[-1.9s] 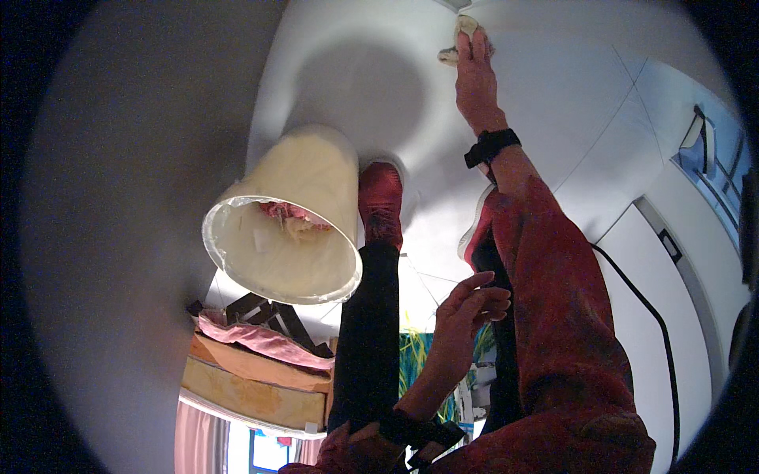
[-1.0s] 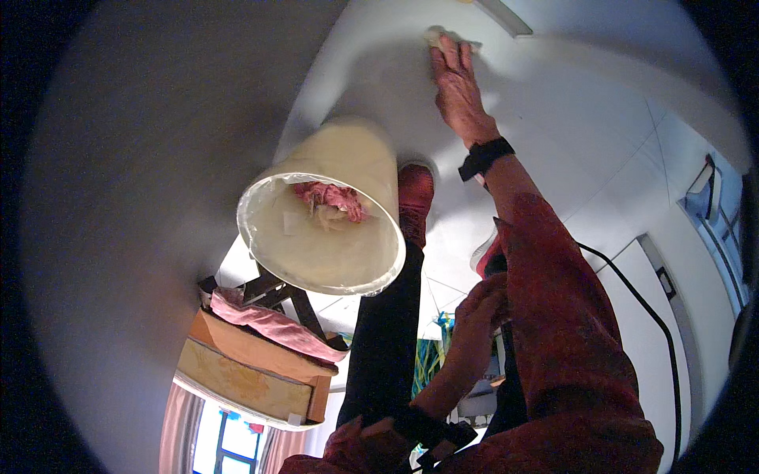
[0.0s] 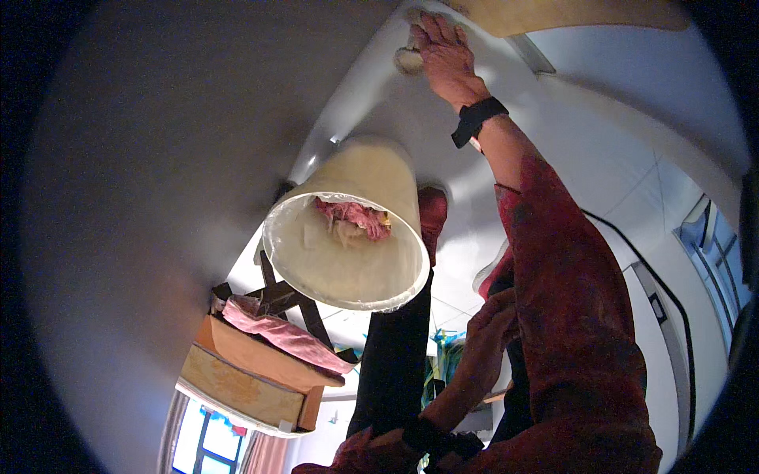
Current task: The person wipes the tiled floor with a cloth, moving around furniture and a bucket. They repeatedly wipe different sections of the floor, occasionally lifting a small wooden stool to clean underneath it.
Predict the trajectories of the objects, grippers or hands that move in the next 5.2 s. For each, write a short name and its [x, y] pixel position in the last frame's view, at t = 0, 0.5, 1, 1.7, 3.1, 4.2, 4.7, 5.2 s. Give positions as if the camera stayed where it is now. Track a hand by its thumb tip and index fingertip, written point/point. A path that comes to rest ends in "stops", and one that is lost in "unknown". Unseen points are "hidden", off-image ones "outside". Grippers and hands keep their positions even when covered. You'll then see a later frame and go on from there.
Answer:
beige cleaning cloth: [412, 50] [454, 107] [526, 152] [503, 146] [325, 319] [266, 358] [274, 316] [370, 317]
left hand: [509, 310]/[518, 292] [512, 313]/[519, 301] [508, 320]/[516, 307] [505, 316]/[510, 302] [301, 346]/[293, 322] [232, 364]/[247, 343] [252, 323]/[252, 300] [338, 333]/[354, 304]
right hand: [424, 47]/[414, 26] [472, 114]/[458, 105] [532, 181]/[539, 150] [494, 167]/[494, 147] [345, 305]/[323, 270] [309, 342]/[298, 328] [297, 340]/[300, 333] [431, 304]/[419, 299]

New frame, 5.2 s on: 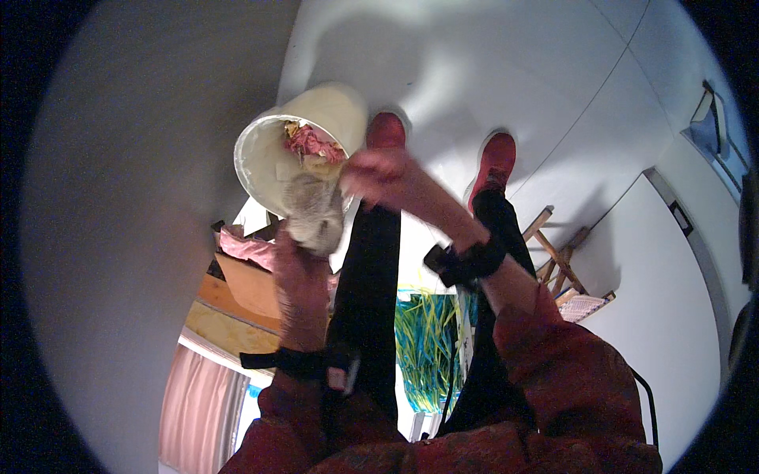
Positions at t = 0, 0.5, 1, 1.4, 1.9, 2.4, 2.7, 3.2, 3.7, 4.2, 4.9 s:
beige cleaning cloth: [314, 213] [434, 231] [433, 222] [426, 218] [427, 219] [421, 237] [418, 228] [418, 213] [411, 209] [428, 230] [547, 310]
cream plastic waste bucket: [299, 148] [299, 148] [299, 148] [299, 148] [299, 148] [299, 148] [299, 148] [315, 73] [314, 29] stops
left hand: [285, 225]/[303, 205] [421, 229]/[430, 226] [424, 226]/[430, 220] [412, 216]/[426, 213] [414, 219]/[426, 216] [403, 218]/[411, 212] [406, 219]/[414, 213] [413, 221]/[414, 213] [412, 215]/[411, 207] [413, 235]/[420, 216] [564, 289]/[556, 277]
right hand: [347, 184]/[342, 185] [416, 94]/[415, 84] [415, 88]/[413, 84] [413, 92]/[411, 87] [406, 71]/[404, 65] [309, 187]/[274, 163] [326, 140]/[315, 100] [370, 42]/[367, 26] [403, 72]/[423, 40] [418, 263]/[432, 221] [548, 310]/[559, 292]

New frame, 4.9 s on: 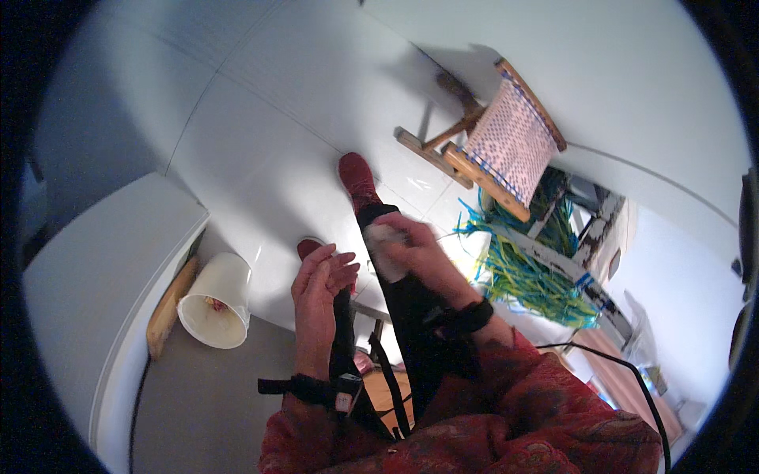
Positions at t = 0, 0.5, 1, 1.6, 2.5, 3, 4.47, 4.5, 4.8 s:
beige cleaning cloth: [387, 250] [492, 249] [503, 227] [480, 191] [381, 175] [427, 196] [451, 184] [453, 186] [424, 168]
wooden folding stool with pink and blue woven seat: [492, 142] [492, 142] [486, 141] [440, 89] [387, 79] [358, 81] [365, 81] stops
left hand: [324, 262]/[335, 249] [416, 164]/[414, 162] [494, 124]/[476, 120] [432, 2]/[422, 9] [433, 56]/[447, 26] [438, 64]/[444, 45] [449, 51]/[444, 45] [449, 51]/[444, 44] [454, 55]/[449, 47]
right hand: [386, 249]/[375, 229] [512, 230]/[495, 234] [520, 216]/[510, 212] [496, 175]/[487, 170] [384, 156]/[384, 153] [433, 196]/[424, 190] [444, 181]/[446, 177] [449, 183]/[451, 179] [425, 179]/[429, 170]

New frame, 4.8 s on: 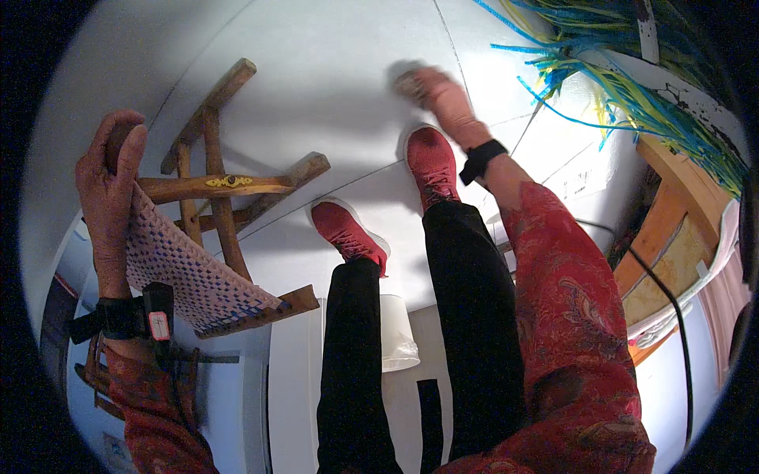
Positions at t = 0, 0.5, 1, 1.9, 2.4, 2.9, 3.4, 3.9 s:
beige cleaning cloth: [409, 82] [406, 27] outside [347, 24] [336, 1] [350, 13] outside [345, 6]
wooden folding stool with pink and blue woven seat: [210, 219] [205, 210] [196, 207] [180, 212] stops
left hand: [137, 129]/[134, 122] [143, 135]/[138, 125] [148, 133]/[138, 130] [154, 131]/[139, 127] stops
right hand: [427, 90]/[417, 74] [422, 27]/[420, 19] outside [350, 49]/[340, 29] [349, 28]/[341, 6] [356, 36]/[346, 16] [344, 23]/[339, 1] [345, 29]/[340, 9]

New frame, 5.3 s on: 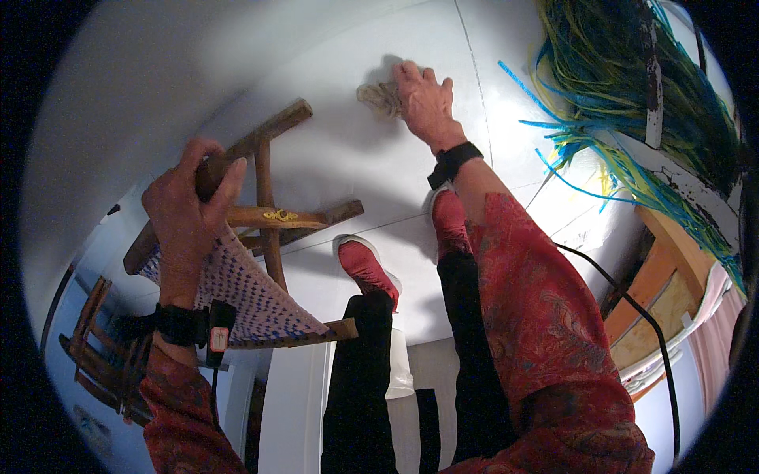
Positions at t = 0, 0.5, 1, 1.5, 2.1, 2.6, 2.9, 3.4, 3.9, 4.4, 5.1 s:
beige cleaning cloth: [381, 98] [381, 98] [381, 98] [390, 94] [462, 25] [409, 27] [369, 45] [423, 21] [507, 60] [522, 144] [490, 90]
wooden folding stool with pink and blue woven seat: [249, 244] [252, 245] [249, 245] [250, 246] [248, 240] [248, 237] [249, 240] [254, 238] [261, 236] [265, 239] [267, 236]
left hand: [238, 162]/[216, 157] [238, 160]/[218, 155] [239, 159]/[218, 155] [237, 162]/[217, 156] [237, 168]/[216, 158] [238, 169]/[220, 154] [234, 169]/[216, 155] [230, 166]/[215, 156] [219, 166]/[209, 159] [213, 163]/[204, 158] [212, 162]/[206, 157]
right hand: [405, 92]/[401, 74] [406, 88]/[402, 71] [406, 87]/[399, 67] [393, 115]/[382, 92] [464, 25]/[467, 11] [390, 49]/[391, 23] [358, 75]/[343, 54] [431, 49]/[423, 20] [512, 76]/[520, 50] [523, 158]/[530, 145] [477, 111]/[483, 87]

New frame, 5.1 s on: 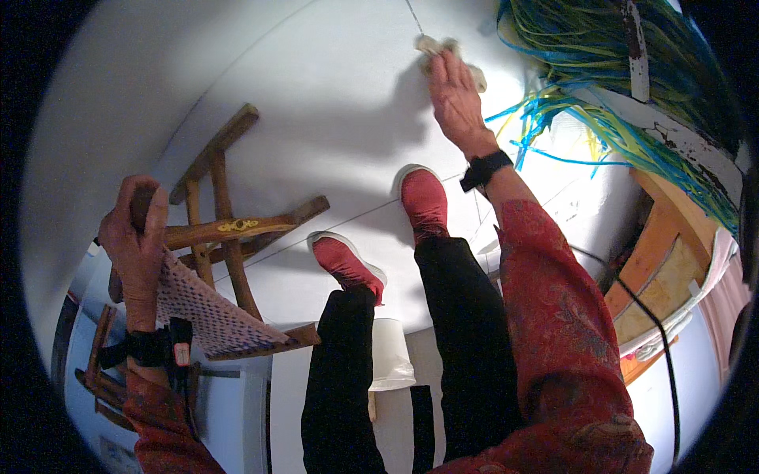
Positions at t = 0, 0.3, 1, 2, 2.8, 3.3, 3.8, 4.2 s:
beige cleaning cloth: [448, 59] [469, 93] [469, 93] [481, 49] [483, 140] [503, 99] [424, 67] [411, 106]
right hand: [436, 84]/[438, 57] [493, 105]/[500, 73] [492, 102]/[497, 73] [452, 57]/[468, 41] [470, 162]/[483, 134] [473, 98]/[506, 83] [406, 97]/[412, 65] [405, 142]/[404, 108]

